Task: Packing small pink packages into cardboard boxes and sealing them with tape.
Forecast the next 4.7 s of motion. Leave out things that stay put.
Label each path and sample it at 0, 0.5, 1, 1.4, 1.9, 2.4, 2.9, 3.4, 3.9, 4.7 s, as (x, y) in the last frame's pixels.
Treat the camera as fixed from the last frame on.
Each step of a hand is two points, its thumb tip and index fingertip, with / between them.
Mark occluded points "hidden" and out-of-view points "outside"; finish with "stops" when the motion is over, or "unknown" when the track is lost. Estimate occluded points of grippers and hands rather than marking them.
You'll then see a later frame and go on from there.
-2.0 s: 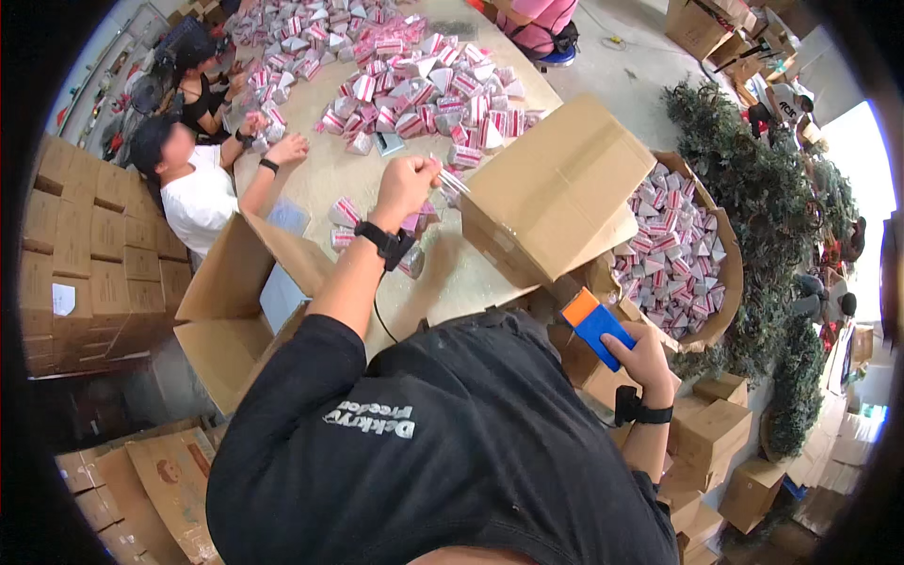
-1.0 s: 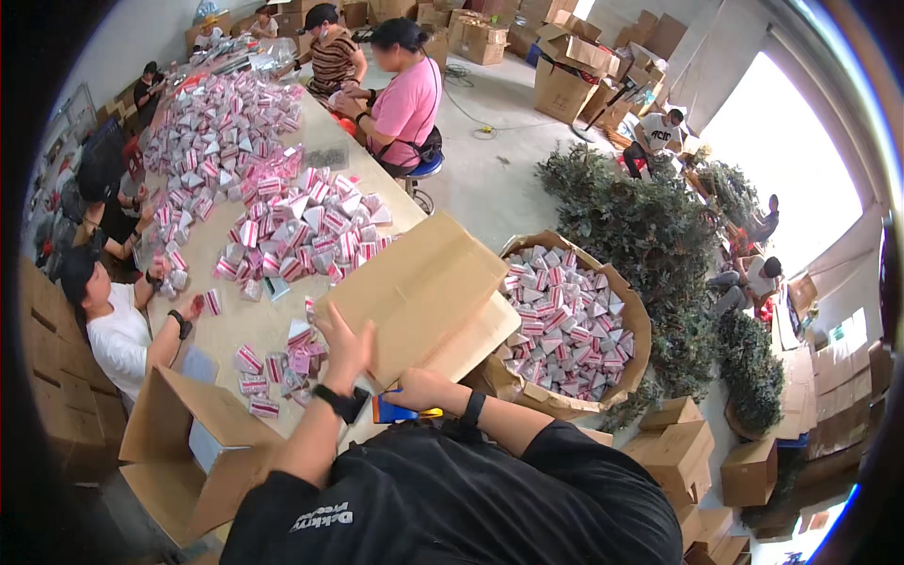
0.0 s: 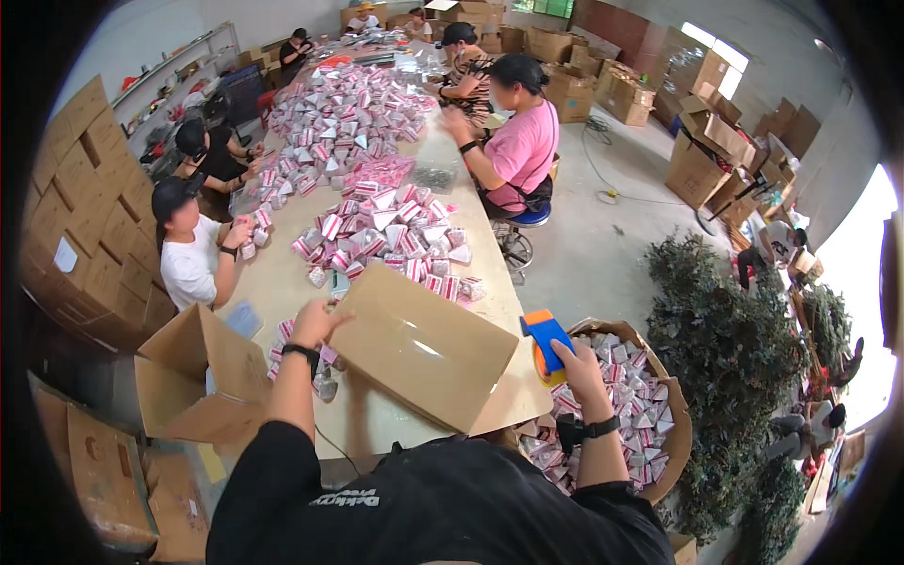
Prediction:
taped brown cardboard box: (421, 346) (417, 341) (420, 364) (458, 372) (502, 350) (501, 357) (501, 357) (501, 357) (501, 357) (472, 335)
blue and orange tape dispenser: (545, 345) (589, 396) (553, 380) (547, 388) (574, 402) (535, 430) (510, 470) (547, 482) (531, 461) (464, 433)
left hand: (351, 315)/(332, 302) (403, 276)/(374, 256) (428, 294)/(399, 265) (513, 329)/(505, 277) (507, 447)/(539, 395) (481, 379)/(493, 397) (458, 411)/(462, 419) (391, 366)/(393, 372) (407, 352)/(404, 349) (457, 373)/(435, 331)
right hand: (555, 341)/(548, 350) (597, 391)/(589, 399) (558, 377)/(553, 387) (550, 382)/(547, 394) (576, 396)/(572, 408) (561, 431)/(550, 430) (527, 489)/(531, 476) (558, 490)/(567, 488) (533, 451)/(547, 456) (465, 423)/(483, 432)

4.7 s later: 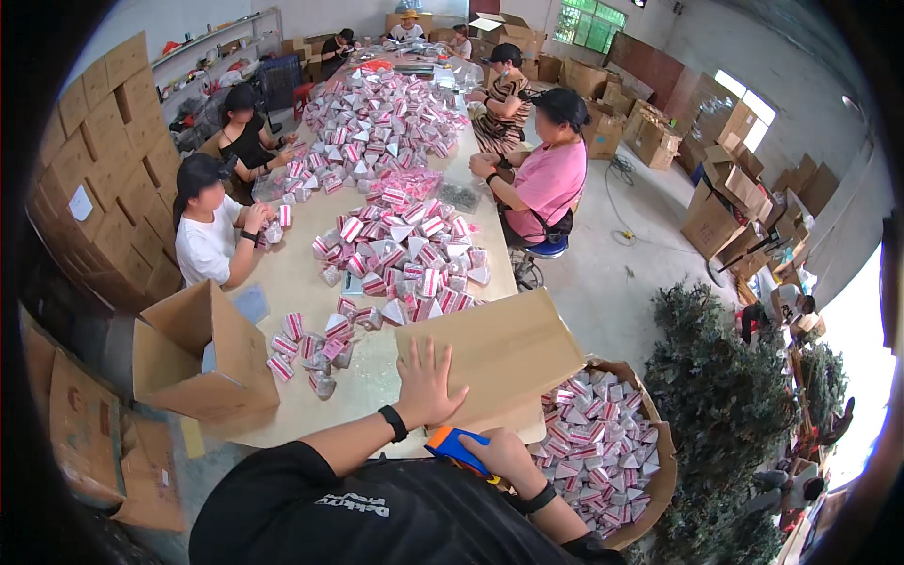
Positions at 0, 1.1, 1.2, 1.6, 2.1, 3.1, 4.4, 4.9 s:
taped brown cardboard box: (487, 356) (476, 378) (454, 396) (441, 402) (446, 395) (405, 459) outside outside
blue and orange tape dispenser: (460, 449) (527, 471) (536, 483) (532, 419) (541, 419) (530, 412) stops
left hand: (463, 391)/(447, 347) (401, 372)/(395, 328) (380, 359)/(365, 319) (359, 381)/(345, 367) (340, 370)/(354, 367) (349, 365)/(361, 357) outside outside
right hand: (464, 440)/(479, 451) (531, 461)/(539, 471) (537, 468)/(544, 476) (518, 430)/(528, 428) (560, 385)/(546, 386) (506, 492)/(499, 490) outside outside

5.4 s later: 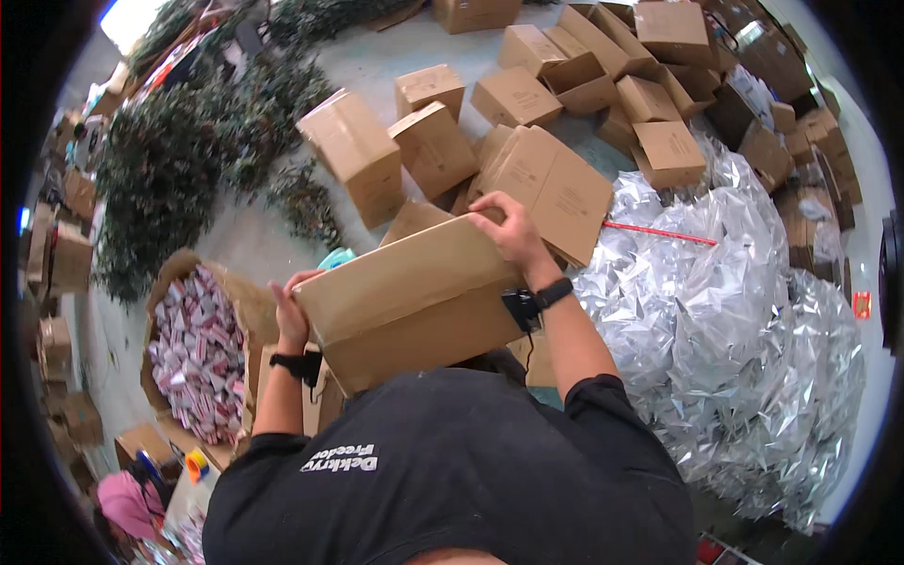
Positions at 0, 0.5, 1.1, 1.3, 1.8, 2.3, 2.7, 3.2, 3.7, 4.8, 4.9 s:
taped brown cardboard box: (412, 299) (414, 202) (404, 235) (399, 233) (410, 225) stops
open brown cardboard box: (579, 82) (579, 82) (579, 82) (579, 82) (579, 82) (579, 82) (580, 82) (576, 83) (567, 90) (188, 153) (182, 200)
left hand: (269, 283)/(318, 273) (376, 251)/(359, 241) (403, 250)/(395, 277) (400, 245)/(395, 272) (407, 238)/(404, 266) (395, 271)/(392, 280) (438, 173)/(434, 188) (501, 170)/(504, 182) (553, 231)/(553, 230) (485, 407)/(479, 403) (465, 429)/(458, 421)
right hand: (473, 218)/(477, 210) (451, 228)/(449, 220) (609, 259)/(609, 268) (636, 242)/(636, 252) (705, 205)/(705, 213) (645, 101)/(648, 107) (602, 95)/(599, 97) (597, 91)/(598, 96) (576, 90)/(580, 90) (317, 1)/(304, 5) (296, 24)/(288, 27)

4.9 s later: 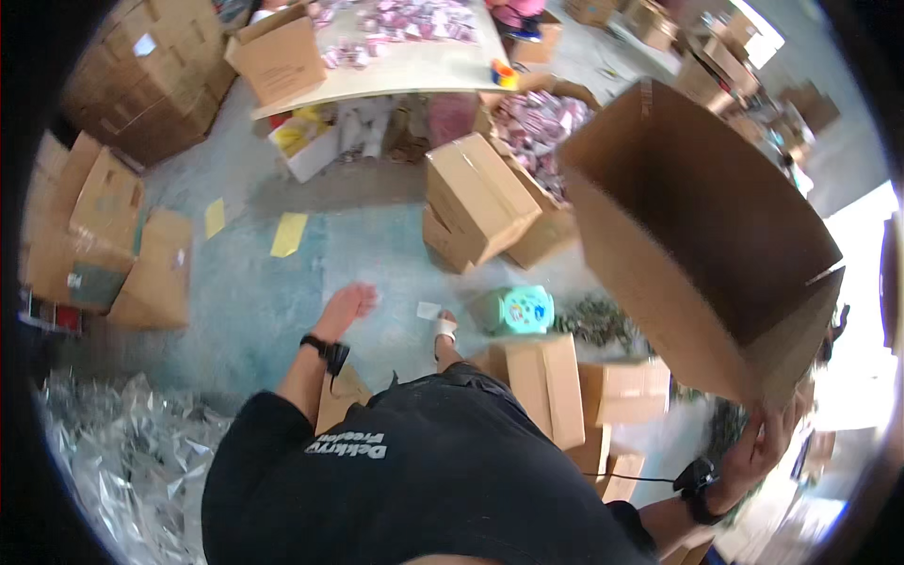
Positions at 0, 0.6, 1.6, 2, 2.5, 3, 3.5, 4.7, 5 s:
open brown cardboard box: (699, 243) (396, 154) (425, 41) (456, 71) (450, 62) (437, 48) (435, 43) stops
bunch of pink packages with tag: hidden (353, 52) (353, 52) (362, 54) (371, 63) (349, 21) outside (427, 49) (435, 60)
left hand: (353, 302)/(363, 303) (319, 240)/(340, 239) (351, 66)/(359, 71) (368, 55)/(364, 52) (362, 55)/(358, 57) outside outside outside outside
right hand: (761, 398)/(763, 391) (500, 162)/(518, 161) (498, 20)/(505, 28) (522, 27)/(512, 37) (513, 20)/(503, 34) (508, 21)/(500, 34) (507, 19)/(496, 31) stops

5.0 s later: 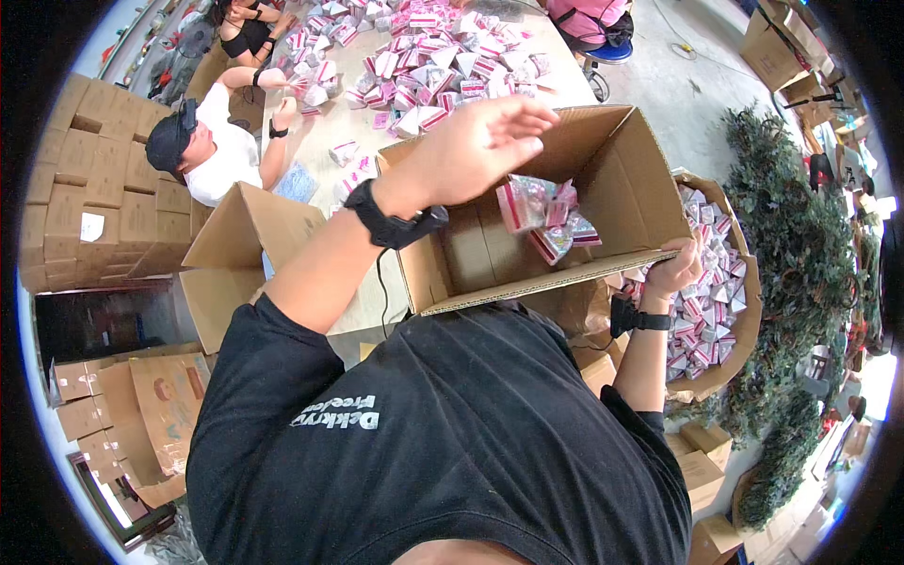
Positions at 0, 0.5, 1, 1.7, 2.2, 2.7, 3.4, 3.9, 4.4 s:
open brown cardboard box: (537, 209) (536, 199) (557, 205) (558, 206) (552, 196) (562, 192) (550, 196) (559, 208) (558, 203)
bunch of pink striped packages: (350, 171) (341, 176) (328, 136) (328, 136) (328, 136) hidden hidden hidden hidden
small pink striped package: (397, 224) (397, 224) (397, 215) (369, 172) (351, 177) (351, 177) hidden hidden hidden
cluster of pink and silver packages: hidden hidden hidden hidden hidden hidden (230, 258) (401, 254) (404, 255)
left hand: (529, 143)/(547, 123) (363, 159)/(367, 161) (419, 225)/(374, 239) (398, 168)/(364, 159) (413, 248)/(398, 241) (132, 292)/(104, 267) (212, 239)/(196, 220) (415, 275)/(402, 246) (394, 256)/(391, 252)
right hand: (691, 240)/(663, 246) (691, 231)/(674, 236) (686, 220)/(706, 222) (696, 224)/(695, 235) (695, 218)/(689, 227) (691, 215)/(701, 213) (677, 147)/(684, 151) (697, 215)/(696, 226) (688, 214)/(686, 228)

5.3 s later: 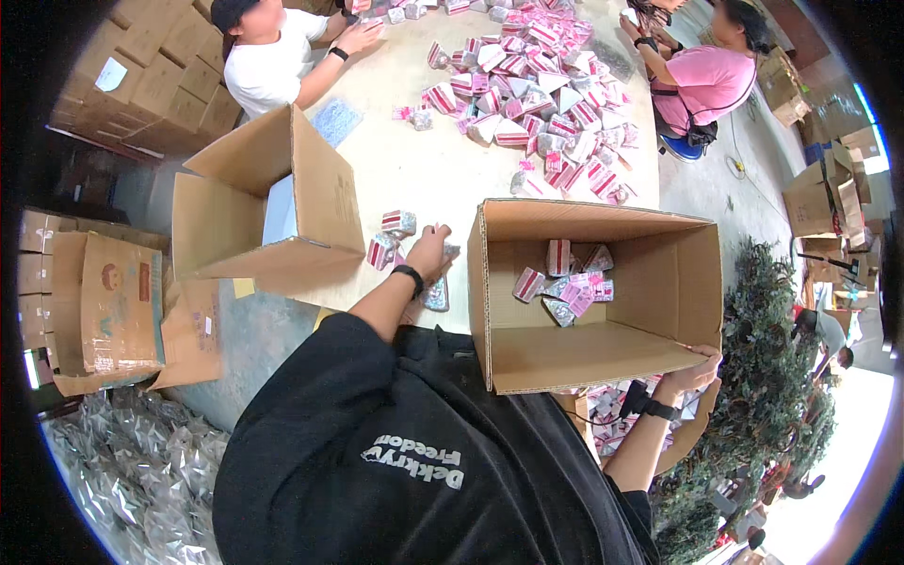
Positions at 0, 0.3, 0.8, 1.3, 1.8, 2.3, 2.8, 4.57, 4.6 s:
open brown cardboard box: (596, 294) (597, 275) (594, 267) stops
left hand: (451, 255)/(448, 233) (439, 261)/(427, 230) (436, 269)/(412, 223) (431, 248)/(429, 227) (419, 247)/(432, 230) (423, 256)/(432, 231) (441, 271)/(416, 234) (397, 256)/(405, 247) (395, 255)/(403, 246)
right hand: (711, 347)/(696, 351) (698, 332)/(709, 341) (703, 330)/(709, 337) (712, 335)/(700, 339) (706, 328)/(710, 335) (703, 327)/(721, 334) (712, 333)/(712, 328) (720, 338)/(704, 333) (722, 340)/(704, 332)

